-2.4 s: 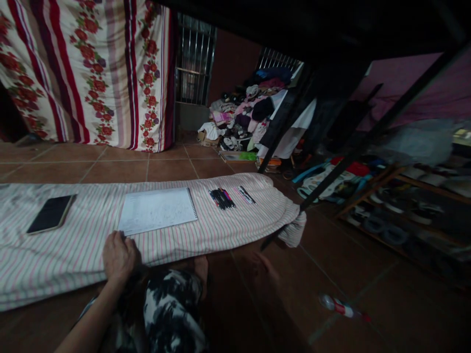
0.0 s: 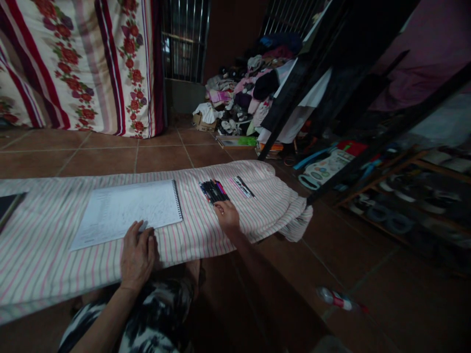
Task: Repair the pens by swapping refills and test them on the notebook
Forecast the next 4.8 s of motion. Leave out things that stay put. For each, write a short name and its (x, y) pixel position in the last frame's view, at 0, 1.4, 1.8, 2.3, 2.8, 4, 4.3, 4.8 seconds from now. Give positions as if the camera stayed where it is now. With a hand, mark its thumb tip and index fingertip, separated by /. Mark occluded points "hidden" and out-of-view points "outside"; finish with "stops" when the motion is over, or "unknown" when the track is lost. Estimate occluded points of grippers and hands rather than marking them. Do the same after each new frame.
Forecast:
right hand: (215, 207)/(212, 205) (208, 184)/(199, 181) (237, 189)/(232, 183) (226, 206)/(225, 194) (219, 202)/(218, 195) (238, 189)/(239, 185) (257, 200)/(256, 195) (260, 203)/(257, 201)

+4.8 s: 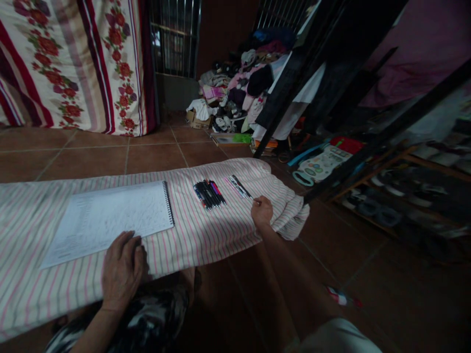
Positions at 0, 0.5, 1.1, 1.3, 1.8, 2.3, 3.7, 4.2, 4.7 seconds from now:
right hand: (257, 203)/(253, 201) (255, 202)/(251, 201) (255, 202)/(252, 201) (255, 200)/(252, 200) (254, 199)/(251, 198) (253, 198)/(250, 198) (250, 197)/(248, 197) (252, 199)/(251, 199) (257, 203)/(252, 198)

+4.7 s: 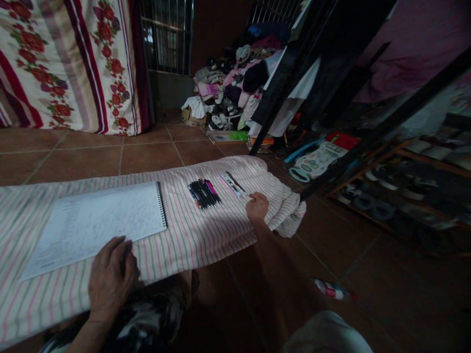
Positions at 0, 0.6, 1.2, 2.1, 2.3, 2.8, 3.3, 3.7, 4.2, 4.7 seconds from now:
right hand: (253, 202)/(248, 196) (251, 202)/(246, 191) (233, 196)/(244, 186) (237, 195)/(244, 188) (238, 195)/(245, 188) (230, 190)/(238, 184) (231, 188)/(234, 185) (229, 188)/(232, 181) (226, 189)/(224, 184) (227, 189)/(225, 183)

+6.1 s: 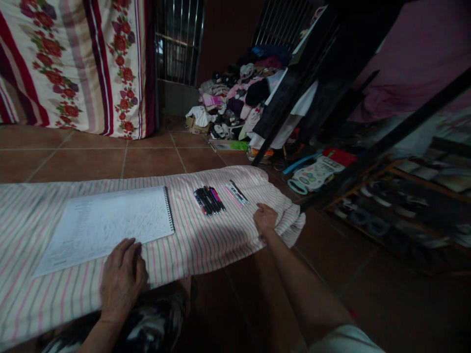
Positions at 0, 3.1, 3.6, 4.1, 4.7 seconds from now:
black pen: (238, 190) (238, 190) (238, 190) (235, 189) (253, 216)
right hand: (260, 211)/(256, 205) (256, 202)/(254, 202) (251, 203)/(248, 204) (248, 201)/(248, 202) (239, 227)/(239, 233)

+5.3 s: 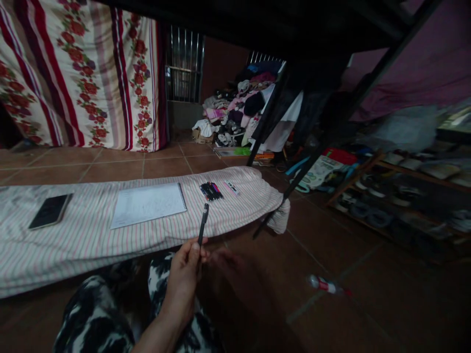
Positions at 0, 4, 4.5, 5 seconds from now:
black pen: (202, 229) (196, 265) (196, 271) (196, 276)
left hand: (205, 241)/(208, 242) (195, 287)/(200, 301) (192, 292)/(196, 321) (193, 295)/(196, 330)

